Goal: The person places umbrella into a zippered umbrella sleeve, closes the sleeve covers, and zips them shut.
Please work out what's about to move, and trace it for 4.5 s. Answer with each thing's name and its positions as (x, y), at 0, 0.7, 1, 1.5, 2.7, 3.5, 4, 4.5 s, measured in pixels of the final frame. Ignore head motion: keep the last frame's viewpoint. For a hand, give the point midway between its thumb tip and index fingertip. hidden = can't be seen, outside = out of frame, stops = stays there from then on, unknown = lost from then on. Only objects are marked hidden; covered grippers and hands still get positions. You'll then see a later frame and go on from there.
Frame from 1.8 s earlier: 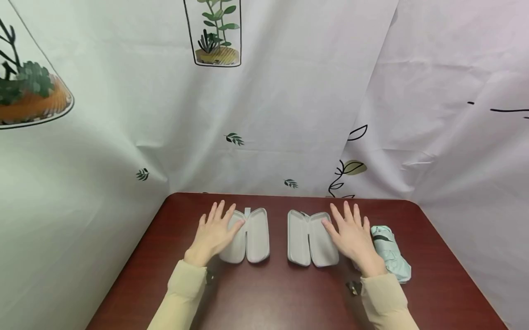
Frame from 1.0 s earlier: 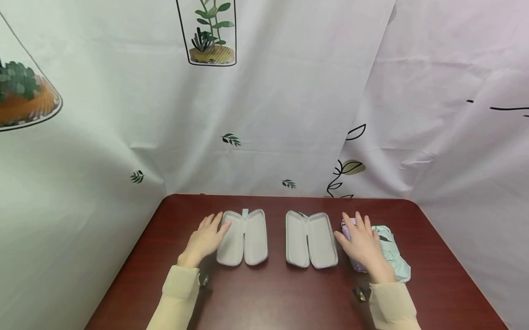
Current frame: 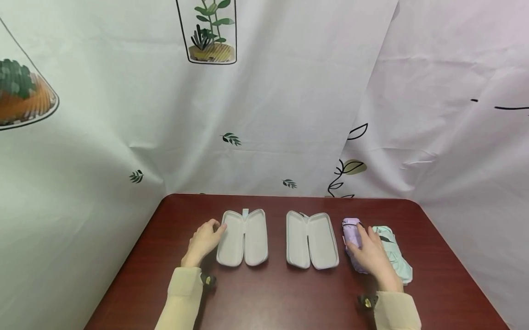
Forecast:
folded purple umbrella: (355, 245) (355, 245) (355, 244) (356, 243) (350, 234) (330, 228) (317, 225) (296, 223)
right hand: (354, 237) (354, 240) (354, 241) (356, 242) (351, 230) (331, 224) (317, 222) (296, 220)

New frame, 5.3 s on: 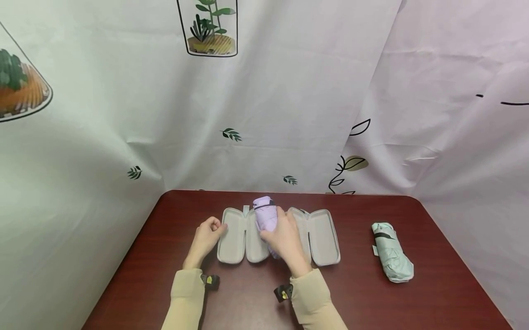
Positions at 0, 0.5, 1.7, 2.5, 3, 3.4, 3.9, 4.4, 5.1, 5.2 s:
folded purple umbrella: (268, 225) (257, 227) (253, 233) (258, 235) stops
right hand: (266, 222) (256, 223) (250, 230) (253, 232) (255, 231) (255, 233) (255, 233) (255, 231) (265, 222) (266, 222)

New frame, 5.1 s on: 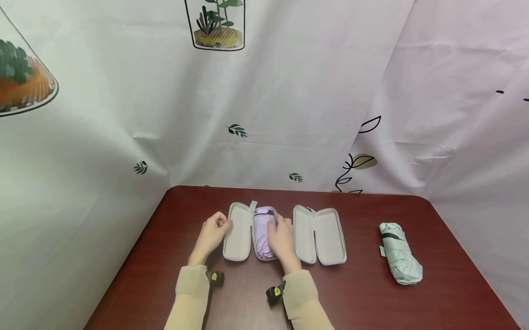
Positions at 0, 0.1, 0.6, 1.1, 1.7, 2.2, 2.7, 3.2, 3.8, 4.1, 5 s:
purple zippered umbrella case: (252, 232) (251, 232) (252, 232) (252, 232) (252, 232) (253, 232) (253, 231) (256, 231) (259, 231) stops
empty gray-lined umbrella case: (318, 235) (319, 235) (322, 234) (327, 234) stops
left hand: (223, 225) (222, 225) (222, 225) (223, 225) (223, 225) (227, 218) (228, 215) (233, 214) (239, 213) (243, 214) (253, 218)
right hand: (270, 220) (271, 220) (277, 220) (276, 223) (276, 227) stops

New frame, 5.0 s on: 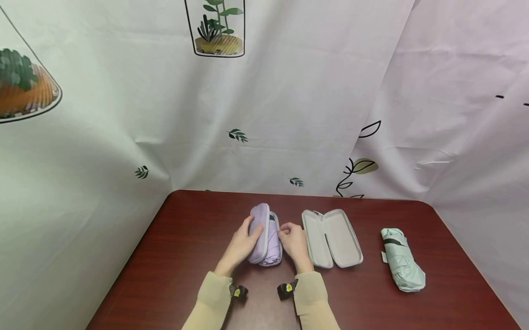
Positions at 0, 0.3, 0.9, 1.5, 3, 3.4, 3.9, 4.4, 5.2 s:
left hand: (253, 222) (256, 225) (258, 227) (259, 229) (261, 231) (257, 229) (257, 229) (257, 230) (248, 232)
right hand: (276, 233) (276, 233) (276, 233) (277, 233) (275, 229) (269, 227) (263, 231) (265, 235) (264, 237)

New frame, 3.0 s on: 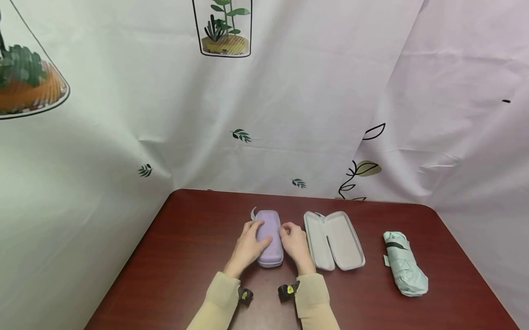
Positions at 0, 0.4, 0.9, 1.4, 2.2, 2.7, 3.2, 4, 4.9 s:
purple zippered umbrella case: (269, 238) (269, 239) (268, 238) (269, 238) (268, 239) (268, 239) (268, 239) (264, 238) (259, 234)
left hand: (263, 231) (259, 229) (259, 230) (259, 231) (250, 232) (250, 233) (249, 232) (244, 241) (230, 246)
right hand: (277, 230) (271, 227) (265, 232) (267, 236) (266, 238) (267, 238) (267, 238) (262, 239) (258, 235)

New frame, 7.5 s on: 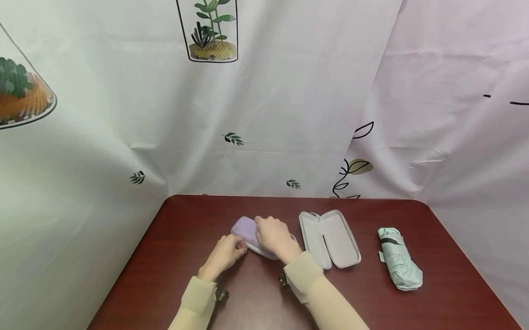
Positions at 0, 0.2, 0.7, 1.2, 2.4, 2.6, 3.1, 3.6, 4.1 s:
purple zippered umbrella case: (260, 238) (259, 239) (259, 239) (259, 240) (257, 245) (255, 245) (253, 246) (249, 243) (250, 238)
left hand: (240, 254) (240, 254) (241, 255) (240, 254) (235, 254) (235, 253) (229, 253) (219, 251) (217, 248)
right hand: (253, 230) (248, 227) (251, 225) (248, 235) (256, 238) stops

